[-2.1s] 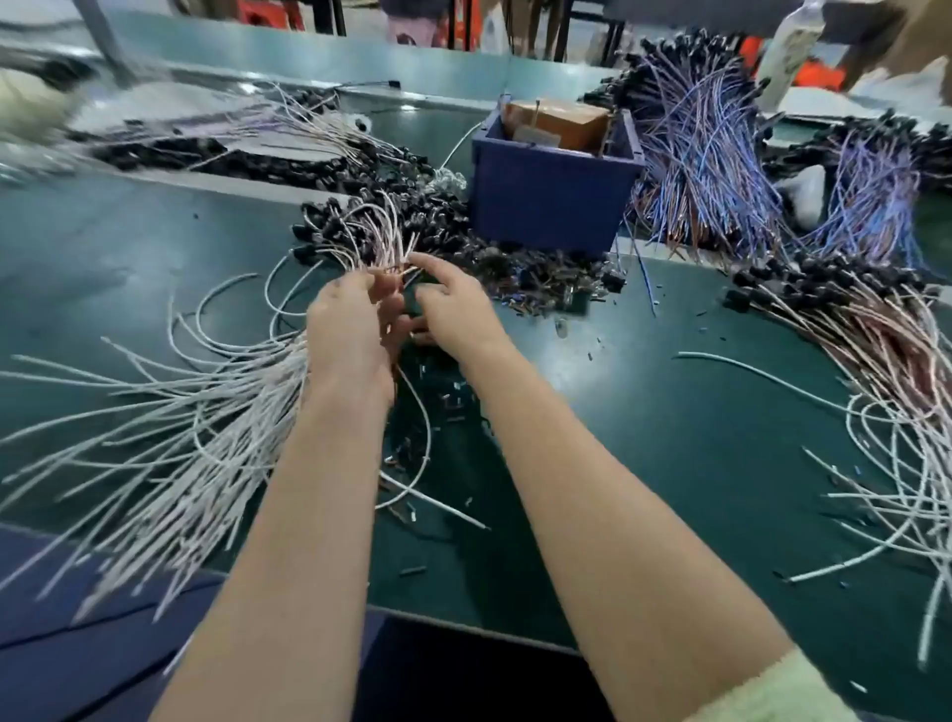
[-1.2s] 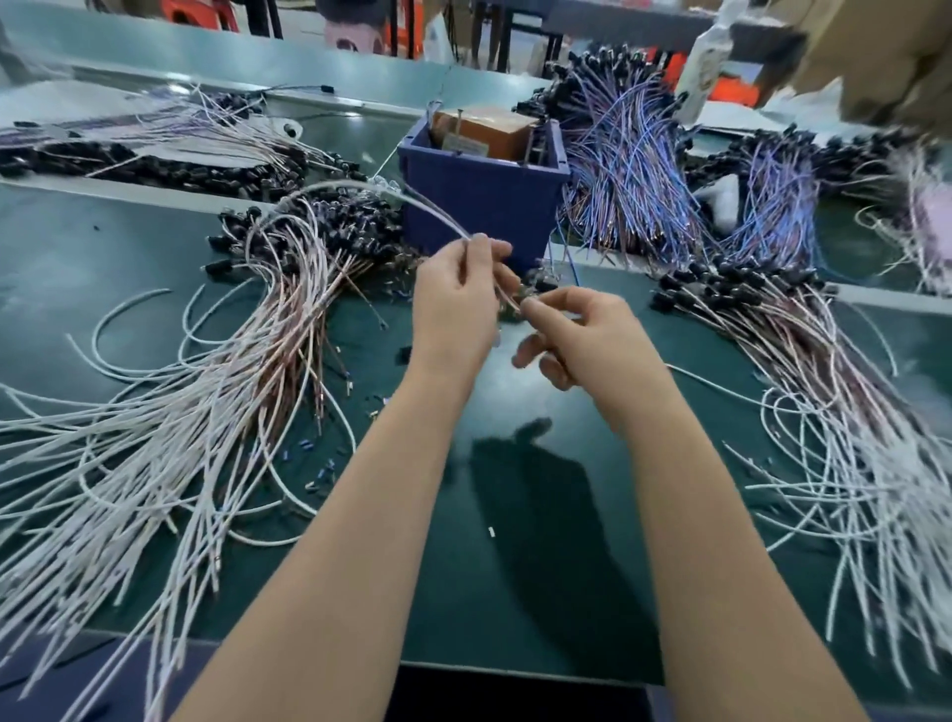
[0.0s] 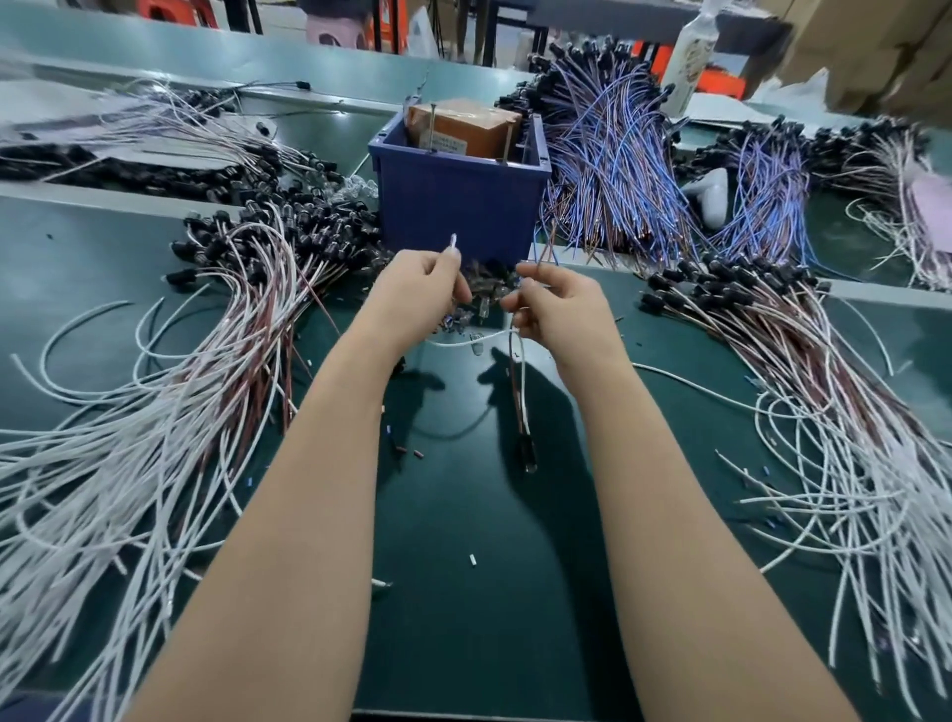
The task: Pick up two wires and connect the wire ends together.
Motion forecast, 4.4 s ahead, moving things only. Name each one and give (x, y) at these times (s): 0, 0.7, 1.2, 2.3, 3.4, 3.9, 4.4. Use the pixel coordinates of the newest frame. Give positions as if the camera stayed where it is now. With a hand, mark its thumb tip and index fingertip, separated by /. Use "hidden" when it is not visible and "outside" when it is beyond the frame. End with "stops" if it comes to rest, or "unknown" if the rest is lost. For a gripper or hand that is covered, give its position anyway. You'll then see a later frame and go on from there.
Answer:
white and brown wire pair with bulb socket: (503, 332) (486, 310) (498, 303) (484, 299) (477, 329) (445, 340) (466, 339)
left hand: (455, 244)/(468, 304) (463, 254)/(473, 269) (415, 223)/(421, 236) (390, 225)/(393, 208) (376, 221)/(381, 198) (352, 219)/(353, 186) (360, 212)/(368, 192)
right hand: (527, 283)/(513, 273) (479, 247)/(461, 258) (535, 230)/(535, 203) (529, 232)/(516, 200) (513, 245)/(505, 200) (464, 225)/(453, 222) (530, 244)/(525, 231)

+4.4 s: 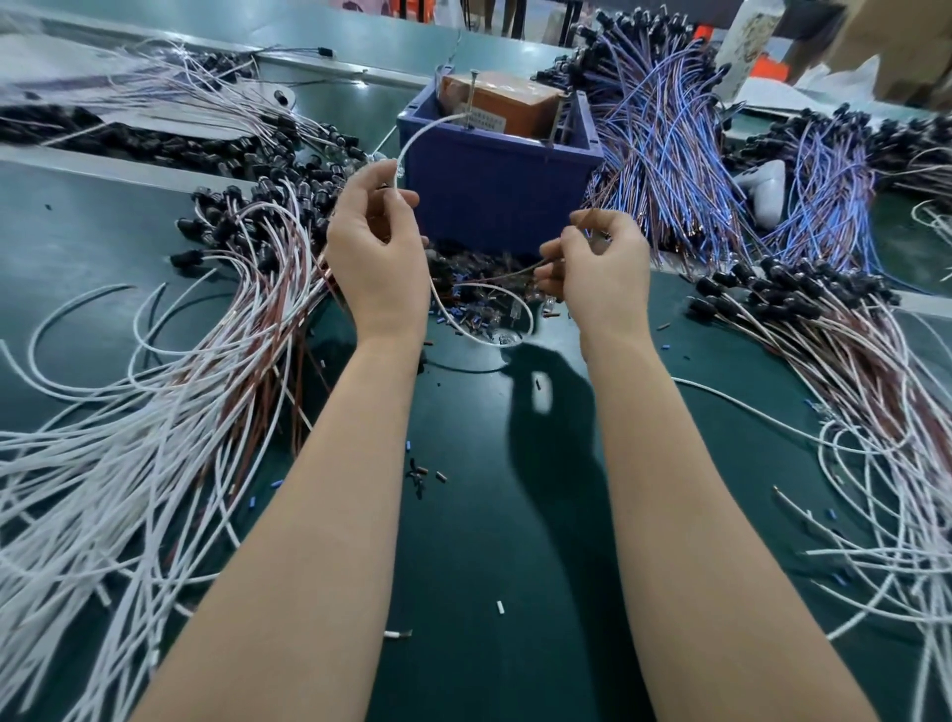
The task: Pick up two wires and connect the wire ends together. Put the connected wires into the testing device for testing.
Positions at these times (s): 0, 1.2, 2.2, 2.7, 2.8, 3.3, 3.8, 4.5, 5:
white and brown wire pair with bulb socket: (498, 342) (489, 333) (508, 324) (754, 368) (843, 395) (924, 419) hidden hidden hidden
left hand: (388, 194)/(398, 171) (399, 200)/(400, 168) (480, 280)/(501, 298) (829, 144)/(814, 195) (928, 124)/(910, 190) (899, 386)/(928, 391) (795, 311)/(842, 300) (247, 241)/(249, 225) (367, 218)/(390, 252)
right hand: (576, 238)/(572, 224) (559, 223)/(560, 174) (524, 292)/(531, 298) (826, 231)/(798, 253) (900, 265)/(880, 271) (929, 422)/(923, 424) (846, 339)/(835, 328) (328, 288)/(303, 282) (440, 288)/(411, 267)

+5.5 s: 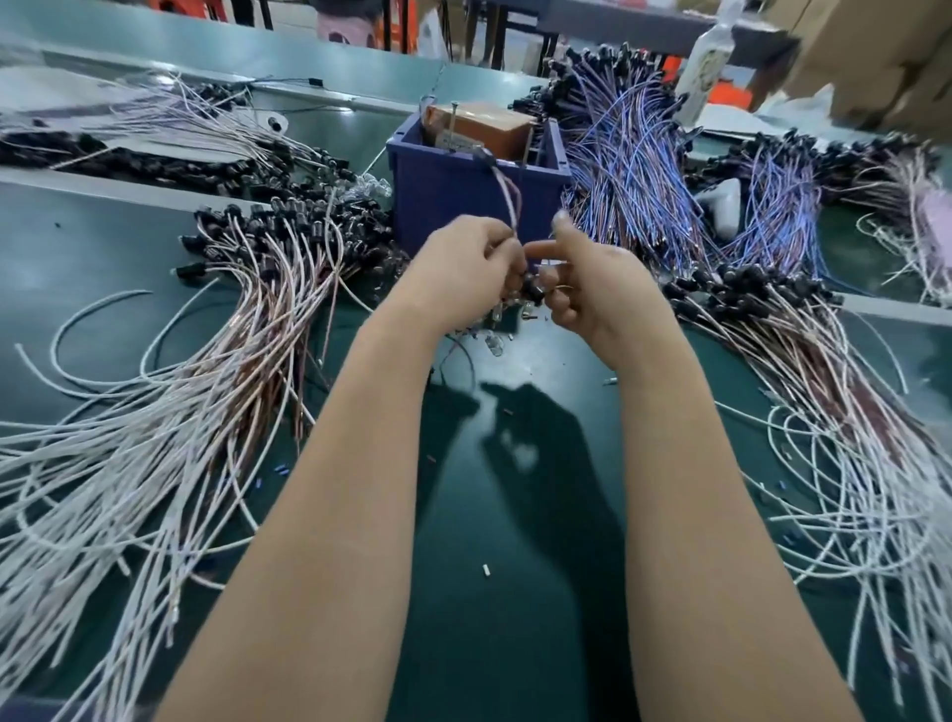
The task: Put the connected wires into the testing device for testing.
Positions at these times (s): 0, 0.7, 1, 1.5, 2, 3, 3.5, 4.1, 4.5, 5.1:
white and brown wire pair with bulb socket: (515, 231) (551, 260) (491, 259) (473, 257) (512, 294) (479, 310) (480, 310) (486, 317) stops
left hand: (509, 239)/(523, 269) (538, 248)/(540, 291) (483, 239)/(507, 244) (472, 249)/(485, 265) (506, 295)/(496, 329) (440, 243)/(470, 268) (436, 248)/(460, 240) (431, 248)/(444, 227) (441, 246)/(456, 219) (436, 245)/(446, 218)
right hand: (544, 225)/(522, 262) (604, 254)/(575, 251) (536, 278)/(515, 317) (543, 207)/(518, 217) (484, 231)/(492, 163) (594, 258)/(577, 250) (553, 250)/(552, 229) (539, 254)/(535, 231) (528, 265)/(532, 226) (532, 264)/(528, 232)

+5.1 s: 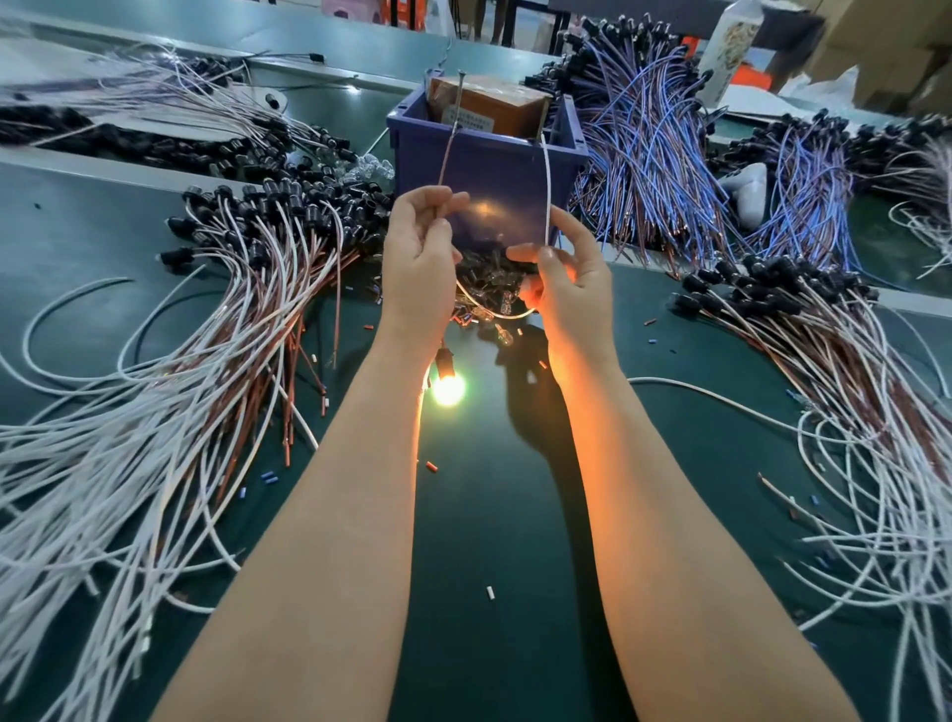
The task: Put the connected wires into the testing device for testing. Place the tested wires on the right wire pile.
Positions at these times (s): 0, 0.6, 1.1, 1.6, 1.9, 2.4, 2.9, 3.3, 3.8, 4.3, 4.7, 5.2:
white and brown wire pair with bulb socket: (488, 311) (511, 278) (691, 253) (888, 283) outside (949, 350) outside outside (875, 376) hidden hidden hidden
left hand: (439, 231)/(452, 201) (536, 207)/(561, 168) (673, 181)/(669, 204) (825, 216)/(851, 256) outside (914, 268)/(925, 289) outside (919, 239)/(938, 261) (833, 328)/(841, 333) (646, 274)/(664, 276) (457, 195)/(471, 188) (263, 200)/(269, 183)
right hand: (544, 253)/(540, 218) (485, 320)/(486, 329) (680, 246)/(673, 250) outside outside (922, 400)/(939, 383) outside outside (876, 392)/(856, 369) (764, 383)/(761, 369) (507, 300)/(499, 295) (325, 293)/(345, 285)

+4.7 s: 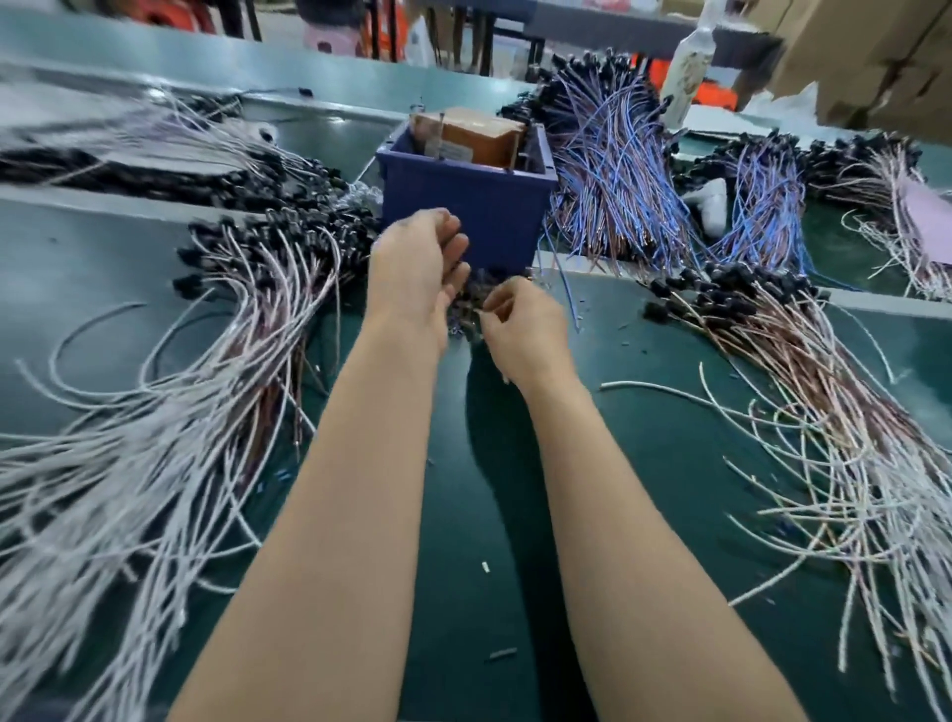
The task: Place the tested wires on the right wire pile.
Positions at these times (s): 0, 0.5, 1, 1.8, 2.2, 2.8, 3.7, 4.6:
white and brown wire pair with bulb socket: hidden hidden hidden (360, 260) (378, 211) (534, 255) (472, 298) (479, 301)
left hand: (441, 219)/(453, 213) (269, 229)/(274, 214) (333, 267)/(332, 293) (365, 258)/(369, 263) (408, 196)/(413, 206) (510, 236)/(544, 237) (465, 252)/(489, 254) (426, 240)/(457, 245)
right hand: (490, 310)/(483, 306) (325, 309)/(342, 302) (348, 320)/(357, 296) (442, 306)/(431, 310) (400, 347)/(413, 329) (528, 267)/(541, 258) (485, 293)/(474, 305) (526, 274)/(524, 254)

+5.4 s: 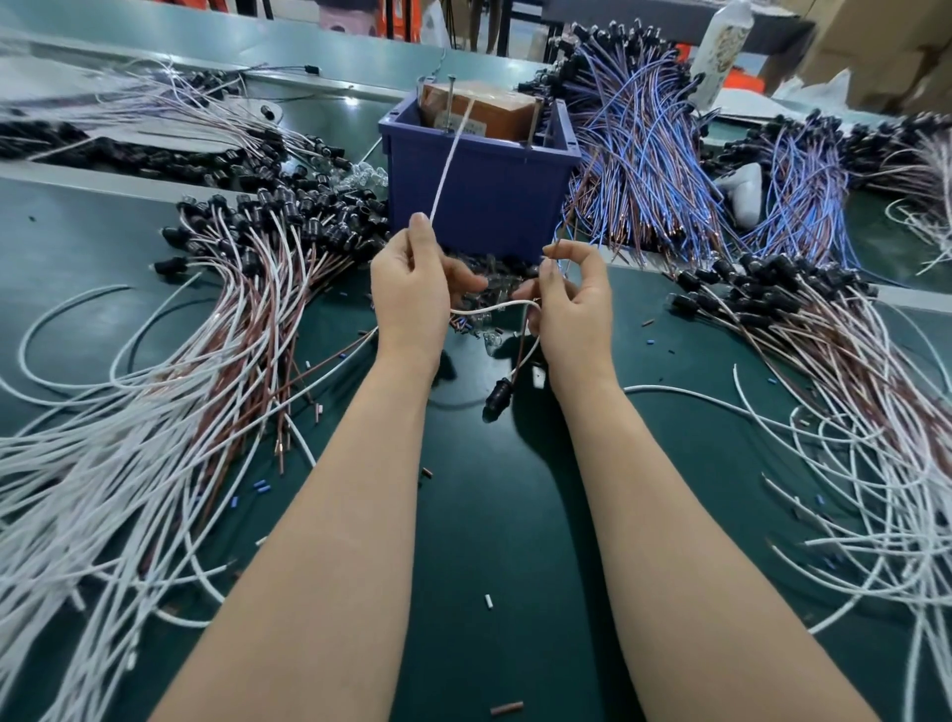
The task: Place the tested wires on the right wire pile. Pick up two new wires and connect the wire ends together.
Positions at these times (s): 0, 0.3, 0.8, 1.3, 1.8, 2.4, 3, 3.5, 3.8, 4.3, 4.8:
white and brown wire pair with bulb socket: (494, 308) (495, 309) (505, 329) (504, 343) (509, 343) (505, 347) (508, 348) (505, 353) (507, 352) (610, 289) (805, 318)
left hand: (415, 216)/(447, 261) (411, 236)/(424, 237) (450, 235)/(460, 253) (457, 243)/(457, 288) (470, 248)/(466, 293) (468, 254)/(461, 294) (472, 255)/(465, 296) (481, 257)/(481, 298) (485, 267)/(494, 301) (579, 322)/(585, 355) (670, 327)/(674, 339)
right hand: (547, 264)/(545, 255) (542, 270)/(539, 251) (566, 269)/(564, 247) (552, 277)/(557, 229) (548, 275)/(545, 223) (544, 274)/(531, 232) (538, 277)/(527, 230) (540, 278)/(529, 232) (541, 273)/(527, 235) (663, 232)/(633, 224) (895, 278)/(814, 301)

